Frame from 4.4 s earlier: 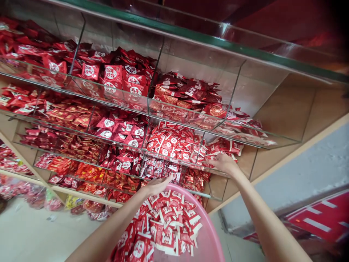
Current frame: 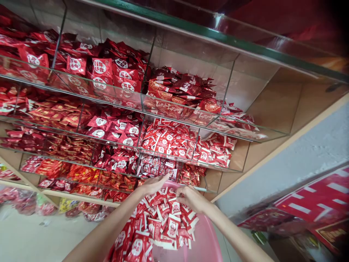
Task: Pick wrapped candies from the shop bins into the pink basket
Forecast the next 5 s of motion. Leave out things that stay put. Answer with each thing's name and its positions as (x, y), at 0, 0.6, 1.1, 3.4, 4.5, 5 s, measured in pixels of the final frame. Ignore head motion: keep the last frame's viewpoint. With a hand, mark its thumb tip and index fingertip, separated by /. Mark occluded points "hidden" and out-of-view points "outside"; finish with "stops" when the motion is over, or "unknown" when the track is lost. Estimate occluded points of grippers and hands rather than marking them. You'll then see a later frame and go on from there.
red candy packet with white ends: hidden hidden hidden hidden (219, 151) (193, 182)
right hand: (178, 198)/(179, 201) (196, 163)/(196, 165) (204, 148)/(202, 150) (206, 156)/(205, 155) (218, 154)/(218, 156) (204, 186)/(204, 192)

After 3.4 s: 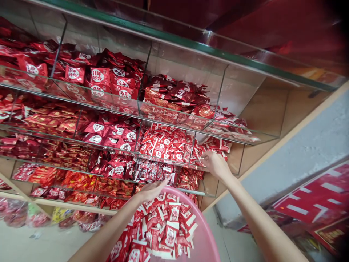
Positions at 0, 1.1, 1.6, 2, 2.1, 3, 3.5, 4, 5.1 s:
pink plastic basket: (162, 239) (162, 244) (161, 247) (159, 246) (160, 246) (160, 248) (160, 249) (159, 251) (130, 242)
red candy packet with white ends: hidden (215, 154) (191, 187) (160, 210) (160, 209) (161, 210) (162, 211) (162, 212) hidden
right hand: (203, 159)/(202, 159) (214, 157)/(215, 159) (201, 190)/(201, 196) (170, 209)/(172, 218) (170, 209)/(172, 218) (174, 207)/(174, 217) outside (186, 256)/outside unknown

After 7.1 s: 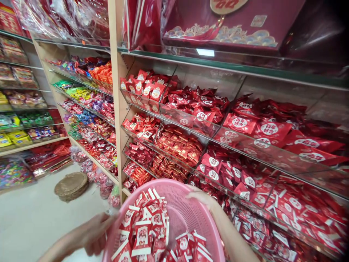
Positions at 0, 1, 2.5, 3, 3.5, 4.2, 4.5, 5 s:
pink plastic basket: (165, 231) hidden (147, 186) (141, 195) (131, 202) (145, 188) (148, 182) (147, 181)
dark red wrapped candy: hidden hidden (198, 104) (167, 114) (147, 190) hidden hidden hidden

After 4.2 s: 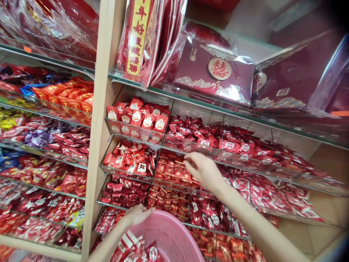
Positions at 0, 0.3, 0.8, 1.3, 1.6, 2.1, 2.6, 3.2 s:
pink plastic basket: (157, 244) (157, 233) (155, 232) (159, 240) (156, 245) outside (149, 252) (153, 249)
dark red wrapped candy: hidden hidden (195, 130) (211, 120) (190, 187) (159, 245) hidden hidden
right hand: (186, 163)/(184, 161) (197, 134)/(197, 129) (193, 136)/(192, 128) (203, 124)/(208, 111) (181, 197)/(181, 175) (160, 252)/(156, 228) (160, 235)/(157, 215) (202, 142)/(199, 136)

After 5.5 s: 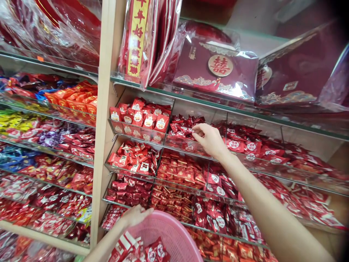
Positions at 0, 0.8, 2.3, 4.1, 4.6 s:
pink plastic basket: (155, 244) (154, 245) outside (152, 239) (151, 239)
red candy packet with round white logo: (196, 135) (193, 133) (152, 246) hidden hidden
right hand: (193, 134)/(191, 131) (191, 128)/(191, 131) (162, 240)/(162, 241) (200, 130)/(201, 134) (203, 125)/(206, 129)

